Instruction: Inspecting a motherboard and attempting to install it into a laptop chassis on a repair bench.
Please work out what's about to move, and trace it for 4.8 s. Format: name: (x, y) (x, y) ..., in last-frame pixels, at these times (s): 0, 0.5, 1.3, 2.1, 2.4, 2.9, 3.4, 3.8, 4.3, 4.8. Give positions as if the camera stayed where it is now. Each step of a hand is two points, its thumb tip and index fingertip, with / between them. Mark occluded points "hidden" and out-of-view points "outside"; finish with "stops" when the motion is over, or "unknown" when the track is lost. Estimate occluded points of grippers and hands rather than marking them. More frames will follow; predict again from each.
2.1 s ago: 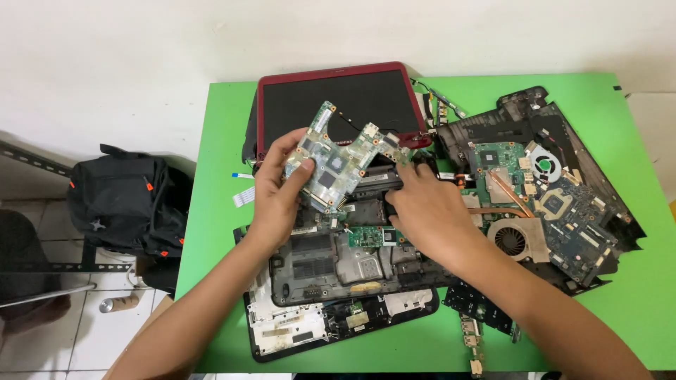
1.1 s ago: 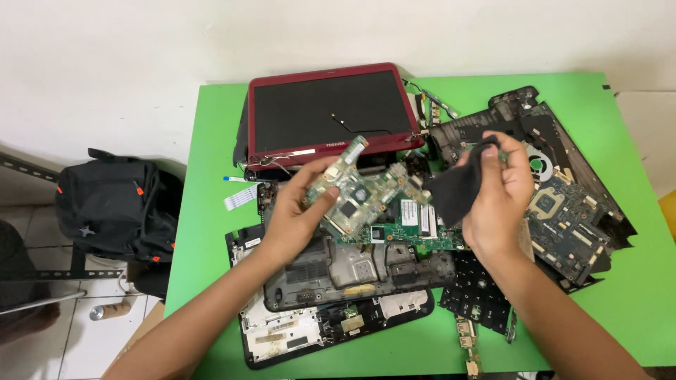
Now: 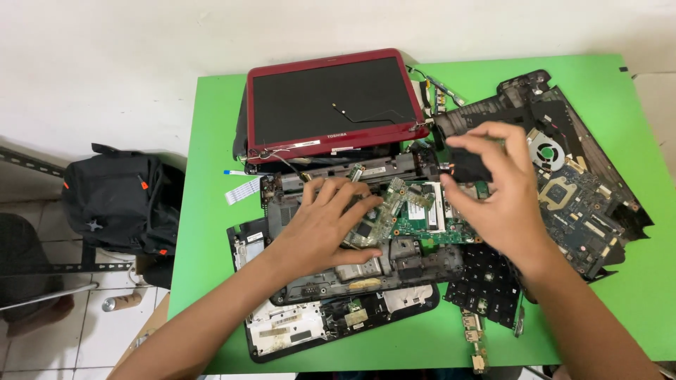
black cloth: (469, 164) (426, 194) (429, 198) (453, 208) (442, 206) (441, 205) (436, 208) (434, 205) (436, 205) (427, 206)
left hand: (381, 255)/(376, 206) (373, 222)/(373, 210) stops
right hand: (453, 174)/(453, 143) (425, 195)/(408, 181) (420, 197)/(406, 181) (473, 216)/(435, 195) (436, 207)/(425, 193) (428, 208)/(425, 196) (427, 216)/(429, 201) (426, 213)/(425, 198) (427, 210)/(427, 198) (420, 206)/(418, 193)

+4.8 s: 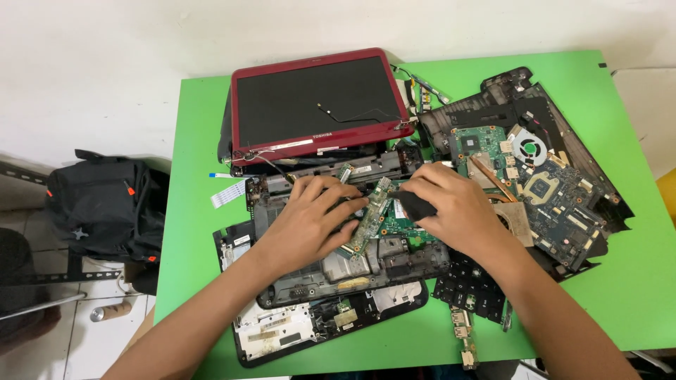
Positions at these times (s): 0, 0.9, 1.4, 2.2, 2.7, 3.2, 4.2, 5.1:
small green motherboard: (372, 211) (373, 210) (373, 210) (369, 211) (368, 212) (370, 212) (366, 216) (358, 219)
black cloth: (415, 205) (438, 191) (430, 186) (403, 170) (410, 169) (416, 174) (401, 217) (395, 237)
right hand: (408, 205)/(406, 192) (421, 191)/(418, 183) (416, 183)/(416, 174) (393, 172)/(391, 163) (397, 166)/(395, 157) (408, 177)/(391, 167) (384, 211)/(380, 208) (377, 236)/(373, 233)

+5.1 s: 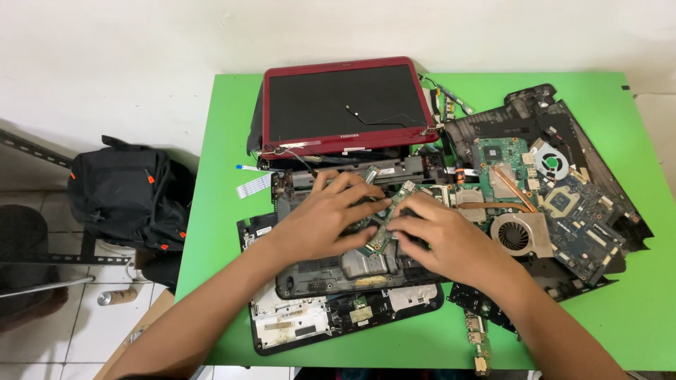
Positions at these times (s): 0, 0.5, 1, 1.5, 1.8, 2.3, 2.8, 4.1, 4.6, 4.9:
black cloth: (415, 237) (409, 250) (408, 250) (410, 251) (405, 251) (419, 224) (417, 240) (402, 242) (410, 222) (409, 224)
left hand: (378, 227)/(382, 211) (372, 260)/(380, 209) (372, 263)/(381, 210) (373, 262)/(381, 210) (373, 261)/(381, 210) (388, 258)/(384, 202) (388, 258)/(383, 205) (372, 252)/(377, 207) (377, 246)/(378, 210) (376, 242)/(377, 212)
right hand: (398, 235)/(394, 233) (394, 249)/(389, 245) (390, 249)/(387, 246) (387, 254)/(385, 251) (388, 250)/(385, 247) (403, 224)/(399, 220) (403, 248)/(404, 244) (384, 245)/(383, 240) (392, 218)/(387, 215) (389, 220)/(387, 216)

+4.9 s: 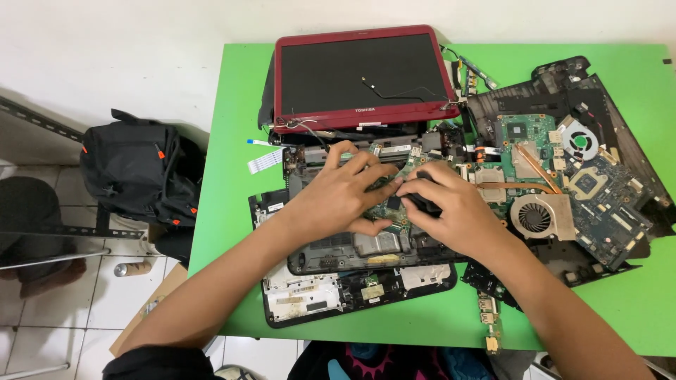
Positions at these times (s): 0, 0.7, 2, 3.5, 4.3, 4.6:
black cloth: (425, 203) (424, 202) (416, 210) (417, 218) (428, 180) (417, 181)
left hand: (390, 221)/(392, 190) (392, 224)/(390, 192) (386, 219)/(388, 196) (387, 221)/(393, 187) (384, 222)/(389, 166) (384, 222)/(392, 160)
right hand: (405, 198)/(402, 194) (405, 199)/(402, 193) (400, 205)/(397, 201) (398, 216)/(395, 212) (415, 169)/(410, 168) (402, 175)/(403, 172)

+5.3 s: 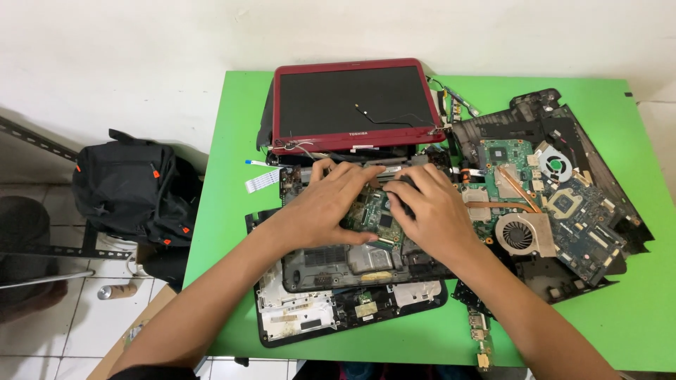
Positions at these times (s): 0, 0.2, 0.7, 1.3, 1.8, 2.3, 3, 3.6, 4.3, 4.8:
small green motherboard: (379, 208) (378, 207) (376, 204) (376, 204) (373, 201) (368, 206) (373, 207) (373, 204) (375, 198) (360, 217)
black cloth: (406, 204) (410, 214) (403, 234) (402, 234) (392, 233) (392, 224) (394, 207) (388, 225) (364, 223) (384, 215)
left hand: (377, 240)/(380, 172) (377, 240)/(381, 172) (377, 240)/(383, 177) (378, 239)/(383, 177) (373, 239)/(383, 178) (375, 239)/(383, 177) (364, 229)/(381, 177) (362, 212)/(384, 186) (355, 196)/(379, 186) (353, 234)/(323, 242)
right hand: (391, 193)/(389, 189) (391, 203)/(387, 200) (384, 228)/(384, 229) (382, 228)/(384, 229) (374, 230)/(374, 231) (375, 219)/(376, 220) (383, 219)/(379, 220) (372, 231)/(372, 233) (358, 239)/(356, 237) (371, 223)/(364, 220)

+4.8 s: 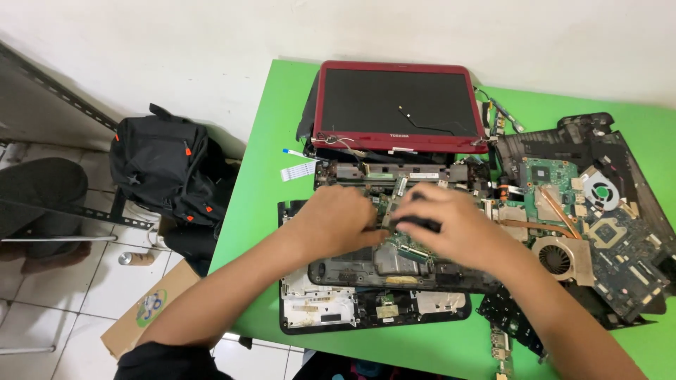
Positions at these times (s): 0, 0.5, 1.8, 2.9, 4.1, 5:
small green motherboard: (393, 220) (393, 223) (402, 222) (417, 223) (418, 222) (418, 217)
black cloth: (418, 221) (407, 221) (414, 205) (422, 190) (428, 203) (432, 200)
left hand: (384, 236)/(352, 239) (378, 239)/(356, 241) (391, 225)/(370, 254) (399, 232)/(401, 224) (403, 218)/(401, 218) (398, 213)/(410, 156)
right hand: (404, 227)/(396, 222) (396, 220)/(393, 216) (404, 206)/(404, 201) (412, 183)/(409, 176) (419, 205)/(415, 198) (421, 198)/(418, 194)

